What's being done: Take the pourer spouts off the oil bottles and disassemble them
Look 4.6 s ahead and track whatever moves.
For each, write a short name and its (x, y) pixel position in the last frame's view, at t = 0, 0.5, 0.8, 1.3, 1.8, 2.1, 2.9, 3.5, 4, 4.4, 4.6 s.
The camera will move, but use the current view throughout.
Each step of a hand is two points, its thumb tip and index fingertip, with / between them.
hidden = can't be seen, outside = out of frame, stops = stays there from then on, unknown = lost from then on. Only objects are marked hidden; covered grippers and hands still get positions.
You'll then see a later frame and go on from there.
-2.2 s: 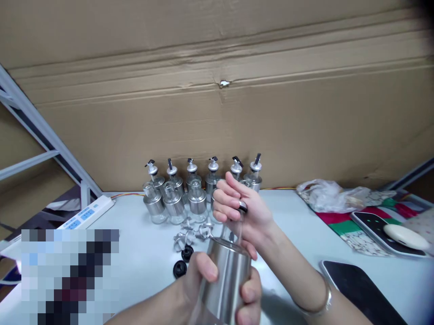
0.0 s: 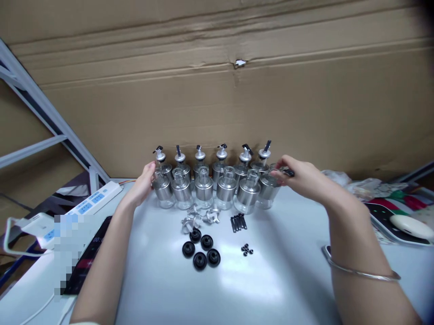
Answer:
silver pourer spout body: hidden (268, 176) (222, 200) (213, 211) (214, 242) (216, 243) (216, 253) (212, 259) (211, 255) (209, 252) (208, 251)
black ribbed rubber stopper: hidden hidden hidden (208, 218) (208, 250) (208, 252) (211, 259) hidden hidden hidden hidden
black plastic spout lever: (288, 172) (280, 179) (232, 200) (224, 202) (222, 230) (224, 232) (223, 244) (247, 229) (246, 223) (244, 220) (244, 220)
left hand: (154, 162)/(157, 161) (203, 188)/(203, 174) (229, 220)/(219, 205) (219, 220)/(213, 211) (218, 247)/(213, 240) (221, 249)/(216, 240) (218, 256)/(220, 246) (214, 254)/(212, 257) (214, 250)/(212, 251) (213, 247)/(210, 249) (213, 246)/(211, 249)
right hand: (272, 172)/(278, 173) (243, 169)/(260, 184) (205, 205)/(225, 205) (275, 210)/(271, 203) (344, 273)/(362, 255) (348, 270)/(368, 254) (218, 247)/(220, 246) (246, 222)/(245, 232) (250, 230)/(243, 224) (308, 237)/(313, 218) (343, 264)/(363, 246)

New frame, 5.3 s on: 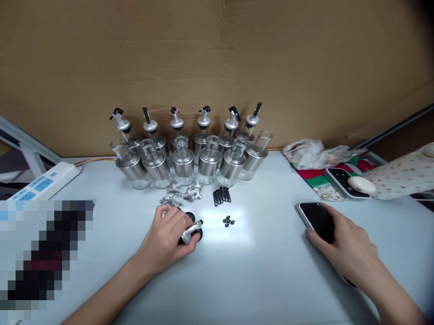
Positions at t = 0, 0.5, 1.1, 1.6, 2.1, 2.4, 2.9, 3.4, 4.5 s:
silver pourer spout body: (190, 233) (190, 231) (207, 239) (198, 236) (191, 227) stops
tiny black spout cap: (200, 222) (199, 221) (215, 235) (229, 203) (231, 203) (229, 210) (228, 217) (224, 216) hidden
left hand: (194, 228)/(192, 230) (196, 229)/(191, 228) (214, 252)/(206, 237) (186, 226)/(198, 228) (181, 219)/(191, 221) stops
right hand: (311, 221)/(320, 204) (259, 206)/(254, 189) (214, 233)/(221, 248) (231, 204)/(229, 207) (234, 204)/(233, 209) (236, 211)/(228, 214) (229, 210)/(230, 224) (236, 226)/(222, 220) (222, 232)/(216, 223)

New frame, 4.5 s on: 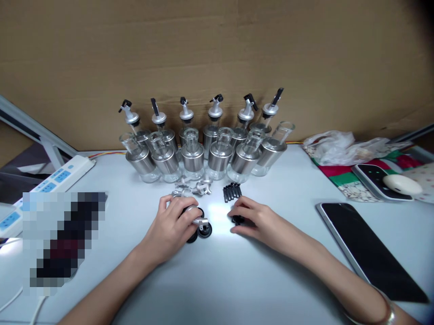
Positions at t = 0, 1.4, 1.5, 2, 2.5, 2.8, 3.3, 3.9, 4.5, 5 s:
silver pourer spout body: (201, 221) (201, 221) (201, 221) (200, 225) (210, 236) (218, 227) (216, 227) (217, 234) (214, 239) (213, 239)
black ribbed rubber stopper: hidden hidden hidden hidden (217, 238) (228, 227) (229, 226) (229, 235) (228, 240) (227, 240)
left hand: (190, 214)/(200, 215) (190, 214)/(200, 215) (190, 214)/(201, 215) (205, 225)/(202, 217) (211, 234)/(219, 223) (210, 229)/(215, 219) (210, 229)/(211, 223) (210, 227)/(209, 235) (209, 220)/(199, 248) (207, 218)/(196, 246)
right hand: (232, 229)/(227, 219) (238, 227)/(232, 221) (238, 226)/(232, 220) (236, 228)/(231, 216) (216, 246)/(220, 233) (231, 230)/(228, 229) (224, 232)/(227, 229) (224, 237)/(227, 239) (229, 246)/(224, 238) (233, 242)/(225, 237)

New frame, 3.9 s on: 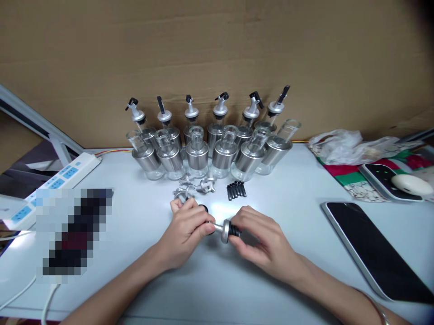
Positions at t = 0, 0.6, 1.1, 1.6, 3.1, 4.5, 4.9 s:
silver pourer spout body: (222, 230) (219, 235) (218, 235) (218, 238) (223, 228) (187, 186) (188, 184)
black ribbed rubber stopper: (234, 231) (233, 237) (232, 237) (232, 242) (237, 232) (239, 209) (232, 212)
left hand: (216, 223)/(214, 231) (215, 217)/(204, 244) (212, 215)/(201, 242) (213, 218)/(199, 246) (215, 229)/(209, 223) (181, 186)/(180, 186) (185, 191)/(188, 178)
right hand: (229, 233)/(232, 236) (234, 242)/(229, 234) (238, 238)/(230, 234) (243, 239)/(236, 246) (239, 236)/(238, 231) (251, 212)/(244, 205) (244, 215)/(233, 206)

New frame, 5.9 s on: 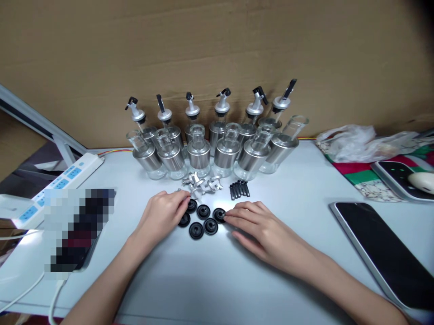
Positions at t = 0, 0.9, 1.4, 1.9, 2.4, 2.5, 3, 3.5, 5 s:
left hand: (187, 198)/(188, 200) (191, 201)/(194, 201) (209, 222)/(218, 217) (209, 220)/(218, 218) (209, 220)/(218, 218) (209, 220)/(217, 218) (208, 221)/(218, 220) (206, 222)/(217, 221) (176, 184)/(176, 167)
right hand: (233, 231)/(220, 222) (235, 233)/(218, 227) (231, 237)/(220, 229) (231, 240)/(217, 227) (232, 238)/(218, 227) (233, 238)/(219, 227) (236, 228)/(218, 218) (277, 149)/(264, 132) (250, 139)/(266, 120)

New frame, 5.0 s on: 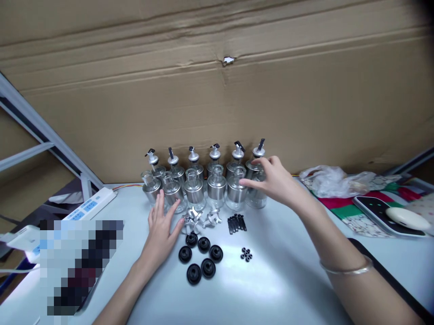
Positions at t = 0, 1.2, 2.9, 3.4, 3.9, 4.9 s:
glass oil bottle with steel sleeve: (254, 172) (256, 199) (206, 264) (207, 259) (276, 212) (254, 171)
silver pourer spout with black lever and stopper: (259, 151) (311, 137) (239, 203) (229, 227) (326, 191) (275, 175)
left hand: (180, 216)/(181, 201) (195, 245)/(185, 213) (214, 302)/(210, 244) (219, 298)/(212, 248) (215, 282)/(229, 270) (213, 273)/(227, 266)
right hand: (239, 179)/(251, 164) (276, 161)/(305, 154) (210, 221)/(225, 206) (212, 235)/(221, 240) (289, 198)/(295, 190) (272, 180)/(268, 181)

